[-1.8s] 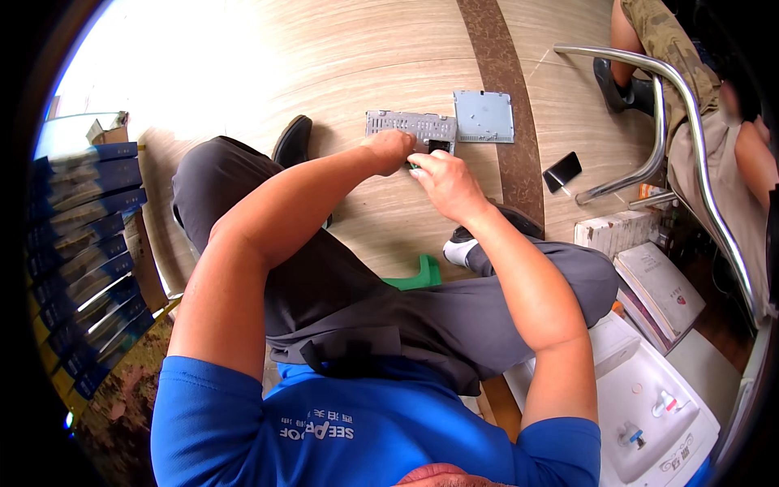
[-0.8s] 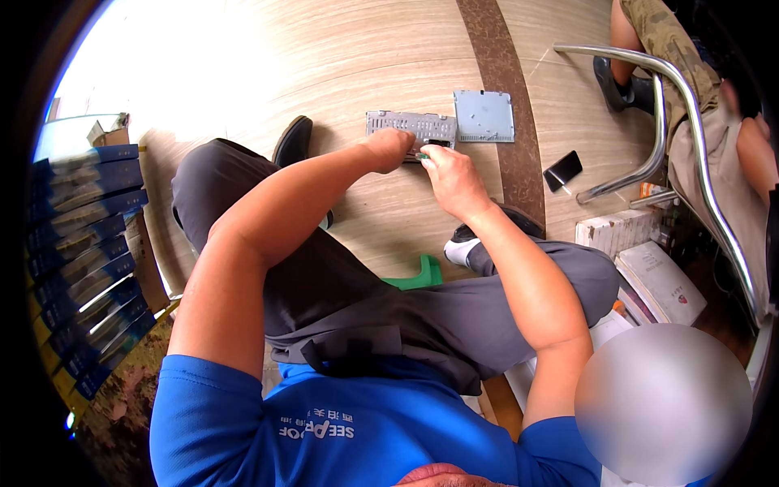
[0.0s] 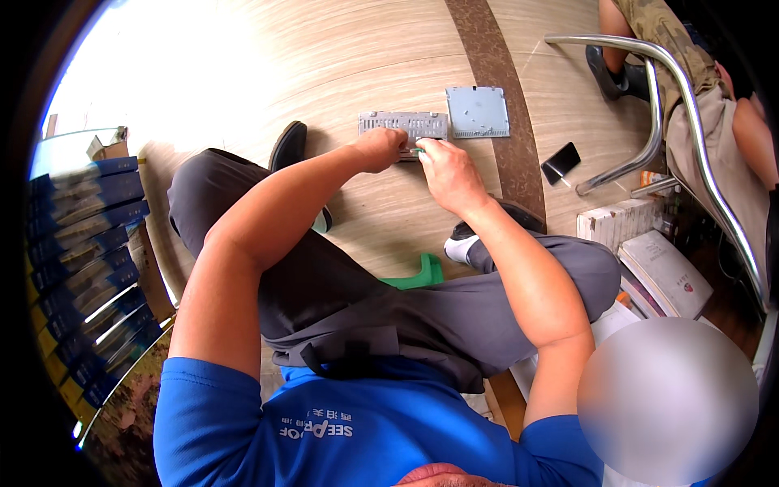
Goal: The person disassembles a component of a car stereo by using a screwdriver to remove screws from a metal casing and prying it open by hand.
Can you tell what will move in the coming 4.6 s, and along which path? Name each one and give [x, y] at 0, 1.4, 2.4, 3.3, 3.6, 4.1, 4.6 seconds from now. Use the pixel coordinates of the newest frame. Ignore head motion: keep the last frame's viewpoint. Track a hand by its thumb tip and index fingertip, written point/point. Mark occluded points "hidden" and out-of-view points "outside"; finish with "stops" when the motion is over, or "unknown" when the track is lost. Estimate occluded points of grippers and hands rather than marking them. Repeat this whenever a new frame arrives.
green-handled screwdriver: [417, 150] [513, 45] [502, 51] [479, 126] [478, 120] [477, 109] [474, 81]
left hand: [400, 151]/[399, 146] [392, 21]/[407, 40] [475, 36]/[484, 58] [358, 37]/[358, 38] [364, 41]/[363, 39] [395, 23]/[394, 15] [434, 78]/[433, 64]
right hand: [421, 155]/[421, 145] [486, 36]/[473, 25] [484, 41]/[488, 42] [468, 126]/[471, 128] [469, 120]/[472, 122] [483, 70]/[486, 74] [467, 78]/[464, 72]

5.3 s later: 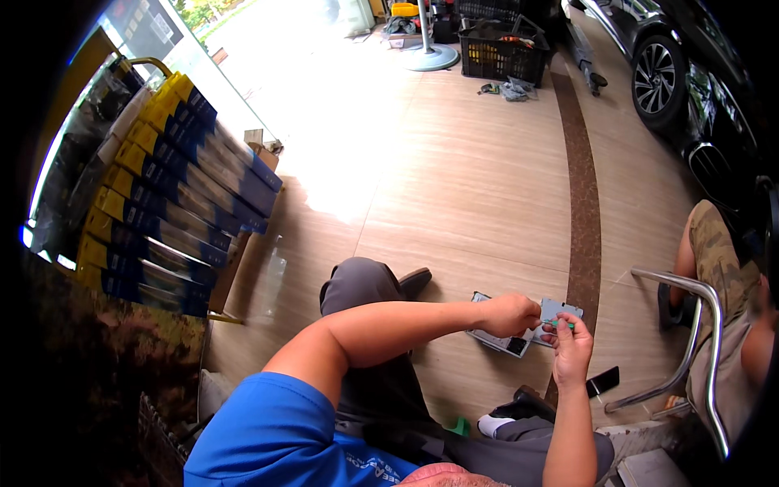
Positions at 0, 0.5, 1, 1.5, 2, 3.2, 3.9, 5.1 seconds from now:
green-handled screwdriver: [557, 324] [548, 333] [550, 322] [562, 309] [563, 311] [566, 308] [560, 312] [557, 314]
left hand: [539, 324]/[529, 327] [529, 328]/[524, 324] [520, 309]/[515, 309] [539, 295]/[533, 298] [541, 295]/[534, 297] [541, 284]/[533, 289] [543, 289]/[536, 290] [540, 296]/[531, 295]
right hand: [562, 320]/[558, 315] [540, 329]/[542, 321] [544, 324]/[546, 317] [558, 310]/[561, 303] [560, 316]/[564, 307] [566, 313]/[569, 306] [558, 318]/[562, 310] [555, 321]/[559, 314]

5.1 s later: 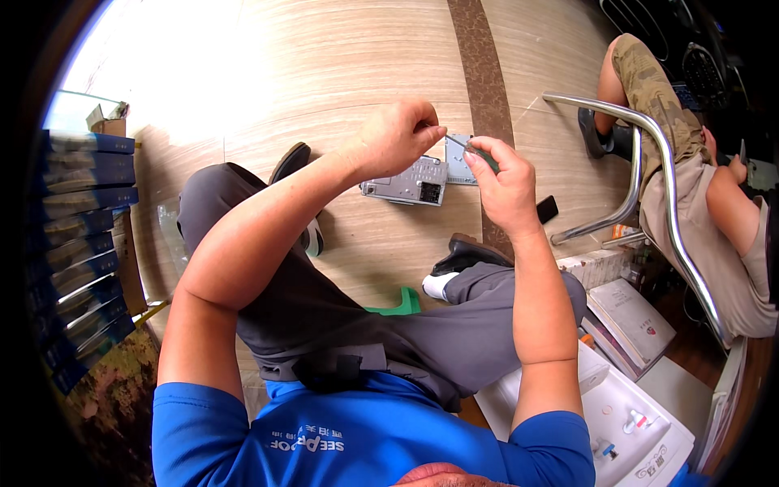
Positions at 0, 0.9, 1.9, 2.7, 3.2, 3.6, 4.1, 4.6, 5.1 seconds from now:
green-handled screwdriver: [470, 147] [464, 161] [462, 161] [464, 158] [462, 158] [479, 150] [479, 158] [484, 160] [489, 156]
left hand: [439, 130]/[428, 131] [443, 153]/[442, 150] [441, 157]/[436, 151] [440, 149]/[433, 145] [437, 146]/[429, 143] [403, 141]/[393, 138] [381, 171]/[392, 149] [388, 161]/[395, 152] [396, 162]/[398, 159]
right hand: [470, 156]/[472, 146] [457, 167]/[458, 152] [457, 166]/[459, 152] [465, 164]/[464, 150] [466, 166]/[466, 153] [488, 162]/[489, 151] [488, 167]/[490, 159] [494, 170]/[496, 161] [496, 168]/[498, 158]

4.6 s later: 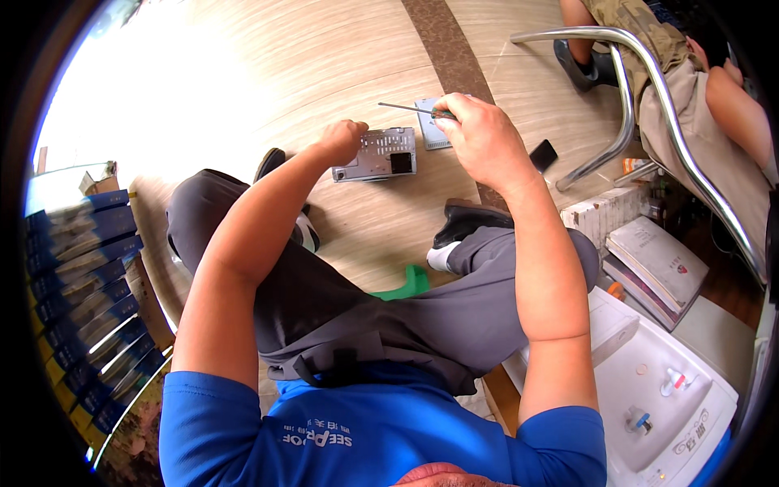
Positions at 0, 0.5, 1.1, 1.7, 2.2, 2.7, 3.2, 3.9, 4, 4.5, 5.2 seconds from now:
green-handled screwdriver: [430, 112] [434, 106] [453, 95] [433, 130] [423, 122] [418, 106] [411, 107] [405, 120] stops
perforated metal stereo panel: [375, 153] [379, 149] [365, 114] [349, 109] [345, 90] [367, 78] [360, 79] stops
left hand: [357, 143]/[363, 132] [361, 141]/[363, 138] [337, 99]/[340, 96] [334, 91]/[333, 83] [335, 85]/[324, 48] [351, 88]/[359, 86] [355, 92]/[360, 96] [363, 96]/[360, 104] [364, 96]/[360, 105] [363, 98]/[360, 107] [358, 99]/[363, 105]
right hand: [442, 119]/[444, 110] [444, 117]/[446, 106] [450, 101]/[444, 87] [420, 90]/[407, 112] [403, 118]/[401, 119] [399, 121]/[400, 118] [394, 124]/[396, 119] [393, 135]/[398, 124] stops

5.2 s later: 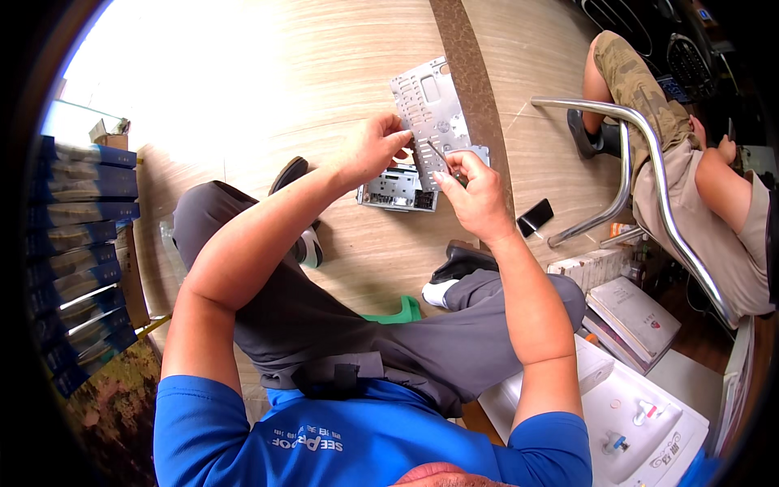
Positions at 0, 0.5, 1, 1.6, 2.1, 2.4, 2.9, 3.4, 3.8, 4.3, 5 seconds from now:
green-handled screwdriver: [448, 164] [447, 166] [445, 168] [449, 173] [464, 184] [455, 199] [453, 208] [457, 198] [456, 209] [452, 207] [450, 187]
perforated metal stereo panel: [432, 122] [429, 122] [420, 123] [422, 125] [419, 120] [419, 122] [420, 126] [431, 119] [432, 128] [422, 128] [412, 132]
left hand: [409, 133]/[409, 139] [411, 121]/[411, 134] [405, 108]/[411, 123] [391, 97]/[408, 119] [375, 82]/[412, 102] [377, 84]/[417, 102] [381, 83]/[421, 105] [392, 88]/[422, 104] [396, 94]/[427, 110] [384, 86]/[409, 99] [379, 87]/[411, 88]
right hand: [439, 176]/[444, 165] [439, 176]/[444, 164] [437, 176]/[441, 165] [440, 177]/[445, 164] [462, 159]/[451, 169] [448, 166]/[427, 178] [452, 184]/[423, 179] [468, 168]/[429, 173] [453, 185]/[423, 178] [438, 186]/[421, 177] [423, 191]/[429, 166]

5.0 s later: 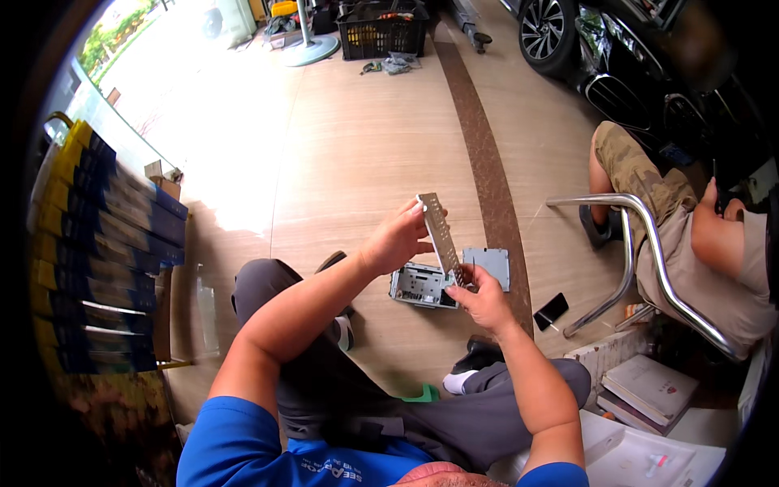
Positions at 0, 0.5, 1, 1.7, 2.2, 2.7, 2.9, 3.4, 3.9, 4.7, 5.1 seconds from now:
perforated metal stereo panel: [441, 240] [438, 241] [441, 243] [445, 245] [440, 241] [444, 236] [444, 236] [442, 235] [442, 234] [457, 228] [464, 224]
left hand: [417, 203]/[441, 204] [413, 205]/[440, 207] [418, 207]/[443, 209] [431, 221]/[445, 209] [425, 219]/[442, 205] [433, 232]/[453, 221] [434, 232]/[454, 221] [435, 231]/[451, 220] [432, 227]/[452, 220] [431, 219]/[448, 215] [433, 220]/[447, 211]
right hand: [447, 288]/[453, 268] [442, 289]/[450, 271] [445, 292]/[453, 274] [446, 295]/[452, 274] [444, 292]/[453, 270] [447, 286]/[456, 268] [446, 288]/[455, 268] [444, 291]/[452, 267] [444, 293]/[452, 267] [461, 285]/[450, 270] [475, 280]/[454, 267]

